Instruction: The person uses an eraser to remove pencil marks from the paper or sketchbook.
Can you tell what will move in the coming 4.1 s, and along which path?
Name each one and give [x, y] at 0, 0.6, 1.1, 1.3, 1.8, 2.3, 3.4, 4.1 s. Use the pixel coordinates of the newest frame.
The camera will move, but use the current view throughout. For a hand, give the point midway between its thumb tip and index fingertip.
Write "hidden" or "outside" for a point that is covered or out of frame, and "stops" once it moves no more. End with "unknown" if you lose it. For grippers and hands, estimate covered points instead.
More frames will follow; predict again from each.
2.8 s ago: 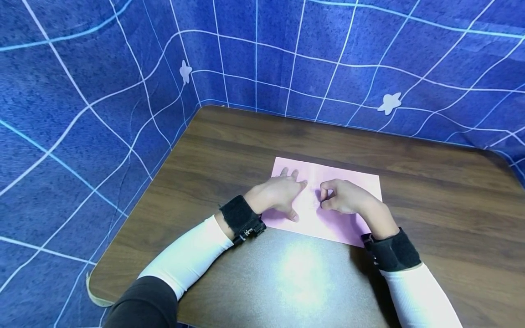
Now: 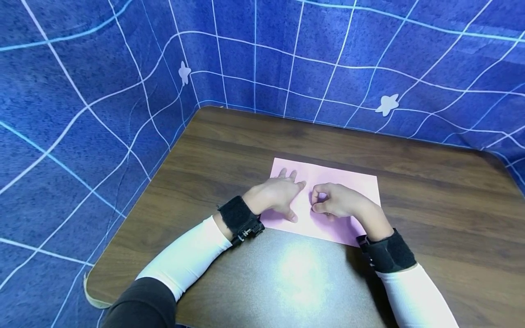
small eraser in a dark sleeve: [315, 204] [327, 201] [315, 197] [311, 198] [319, 201] [325, 198] [318, 200] [342, 195]
right hand: [309, 209] [323, 208] [308, 202] [304, 203] [312, 207] [321, 205] [311, 206] [335, 202]

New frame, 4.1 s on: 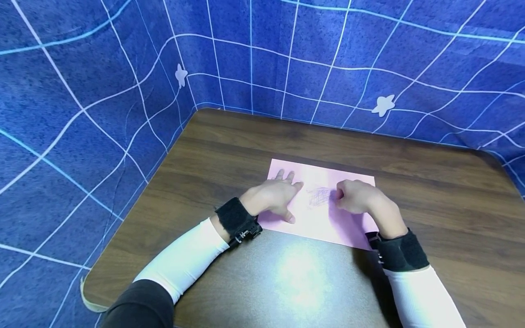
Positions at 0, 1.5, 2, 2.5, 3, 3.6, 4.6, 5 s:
small eraser in a dark sleeve: [339, 196] [313, 200] [329, 200] [327, 196] [310, 197] [316, 200] [308, 194] [312, 196]
right hand: [332, 203] [305, 204] [324, 205] [319, 201] [303, 202] [313, 206] [300, 199] [304, 202]

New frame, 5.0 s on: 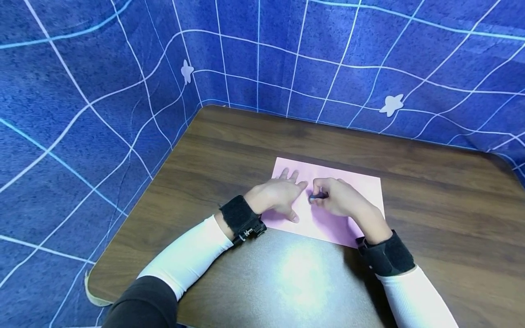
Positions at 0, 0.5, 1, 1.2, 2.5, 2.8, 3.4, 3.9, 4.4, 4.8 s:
small eraser in a dark sleeve: [317, 196] [335, 199] [331, 193] [312, 194] [333, 196] [320, 186] [323, 187] [323, 186] [315, 190] [322, 186]
right hand: [309, 202] [330, 204] [322, 198] [305, 198] [325, 201] [311, 190] [319, 191] [316, 191] [308, 195] [314, 190]

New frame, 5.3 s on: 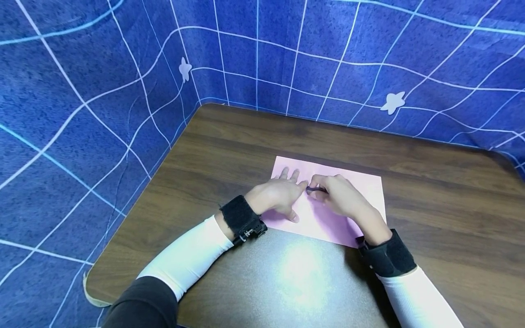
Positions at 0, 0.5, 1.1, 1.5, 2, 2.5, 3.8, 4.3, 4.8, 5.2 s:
small eraser in a dark sleeve: [314, 189] [324, 184] [314, 189] [324, 182] [318, 182] [322, 181] [315, 186] [329, 181] [318, 186] [334, 182]
right hand: [307, 194] [316, 188] [307, 194] [318, 185] [313, 183] [315, 185] [309, 192] [323, 184] [314, 191] [328, 184]

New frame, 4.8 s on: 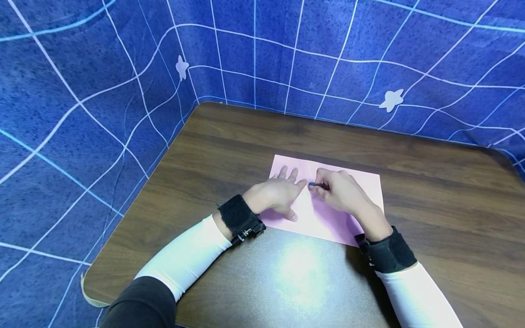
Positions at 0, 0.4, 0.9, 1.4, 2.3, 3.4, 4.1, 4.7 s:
small eraser in a dark sleeve: [317, 185] [332, 180] [323, 181] [324, 181] [321, 184] [326, 182] [331, 181] [324, 184]
right hand: [313, 189] [327, 183] [318, 185] [320, 185] [314, 189] [319, 185] [325, 186] [316, 184]

